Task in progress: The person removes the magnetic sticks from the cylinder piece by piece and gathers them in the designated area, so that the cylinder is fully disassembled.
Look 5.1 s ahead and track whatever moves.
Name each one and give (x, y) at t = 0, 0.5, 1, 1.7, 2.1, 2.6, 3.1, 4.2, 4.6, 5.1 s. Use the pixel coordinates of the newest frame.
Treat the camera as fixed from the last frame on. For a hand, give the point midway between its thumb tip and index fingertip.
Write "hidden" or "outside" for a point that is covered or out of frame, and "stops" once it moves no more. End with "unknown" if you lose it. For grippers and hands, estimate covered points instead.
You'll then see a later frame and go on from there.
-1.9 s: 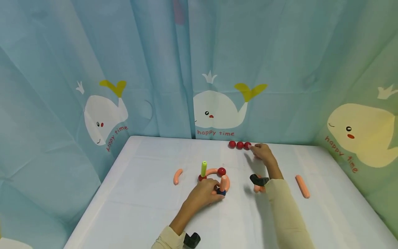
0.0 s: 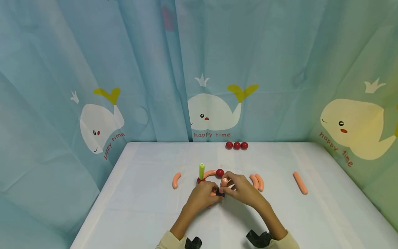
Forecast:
straight peach magnetic stick: (223, 185) (229, 183) (228, 182) (229, 180) (228, 179) (238, 168) (286, 165) (305, 181) stops
right hand: (230, 187) (233, 184) (230, 188) (231, 186) (231, 184) (245, 171) (294, 166) (318, 182) stops

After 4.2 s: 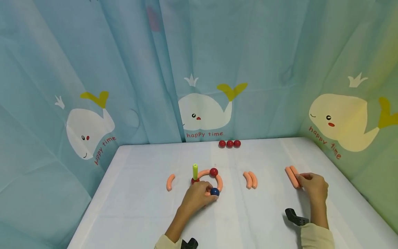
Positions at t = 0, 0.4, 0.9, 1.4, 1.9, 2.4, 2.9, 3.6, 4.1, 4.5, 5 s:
left hand: (223, 194) (223, 194) (223, 194) (223, 194) (224, 191) (219, 171) (203, 175) (203, 180) stops
right hand: (309, 176) (309, 176) (310, 176) (311, 176) (317, 170) (282, 155) (220, 164) (201, 171) (202, 175) stops

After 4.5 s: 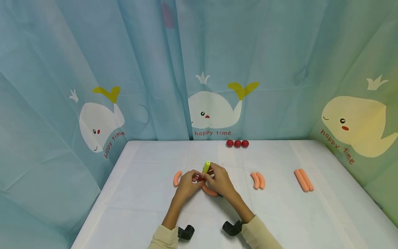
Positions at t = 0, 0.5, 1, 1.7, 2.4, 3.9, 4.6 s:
straight lime green magnetic stick: (206, 168) (206, 168) (208, 166) (210, 165) (223, 167) (319, 178) (310, 177)
right hand: (211, 173) (212, 173) (214, 171) (215, 168) (230, 169) (327, 180) (323, 178)

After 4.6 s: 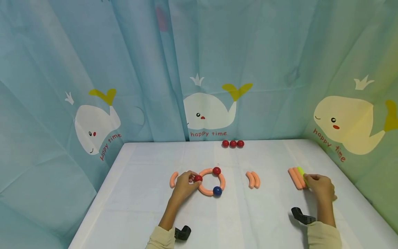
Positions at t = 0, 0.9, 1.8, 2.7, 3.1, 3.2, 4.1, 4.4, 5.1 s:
left hand: (207, 179) (207, 179) (207, 178) (206, 177) (215, 185) (216, 187) (221, 191) (220, 190) (217, 188)
right hand: (316, 176) (315, 176) (305, 163) (220, 189) (222, 190) (222, 190) (225, 190) stops

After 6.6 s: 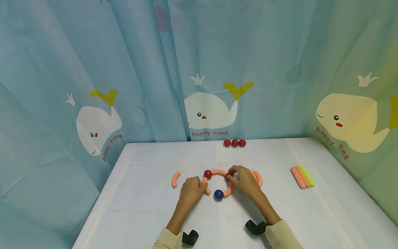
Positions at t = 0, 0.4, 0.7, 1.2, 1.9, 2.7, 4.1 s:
red magnetic ball: (208, 174) (213, 176) (216, 178) (218, 178) stops
red magnetic ball: (229, 177) (232, 187) (231, 194) stops
blue magnetic ball: (218, 195) (211, 199) (208, 200) (207, 198) stops
curved peach magnetic stick: (205, 186) (205, 185) (206, 183) (207, 181) (208, 181) (207, 181) (165, 171)
curved peach magnetic stick: (219, 172) (224, 179) (226, 183) (227, 184) hidden hidden hidden
curved peach magnetic stick: (229, 190) (225, 201) (221, 205) stops
left hand: (212, 186) (213, 184) (214, 184) (216, 182) (217, 182) (215, 182) (175, 172)
right hand: (236, 175) (238, 187) (238, 193) (233, 177) (225, 177) stops

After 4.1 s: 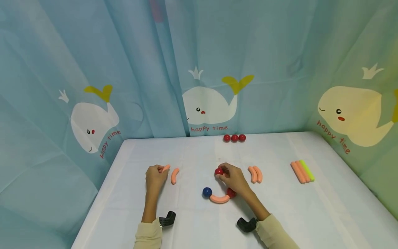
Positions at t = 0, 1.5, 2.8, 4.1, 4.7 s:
red magnetic ball: (219, 172) (219, 172) (219, 173) (211, 181) (206, 178)
blue magnetic ball: (207, 192) (207, 193) (207, 193) (214, 205) (216, 206)
curved peach magnetic stick: (164, 169) (171, 174) stops
curved peach magnetic stick: (220, 200) (220, 199) (220, 200) (229, 205) (231, 206)
left hand: (174, 169) (177, 170) (205, 173) (220, 181) (215, 178)
right hand: (225, 172) (226, 172) (236, 179) (227, 182) (229, 182)

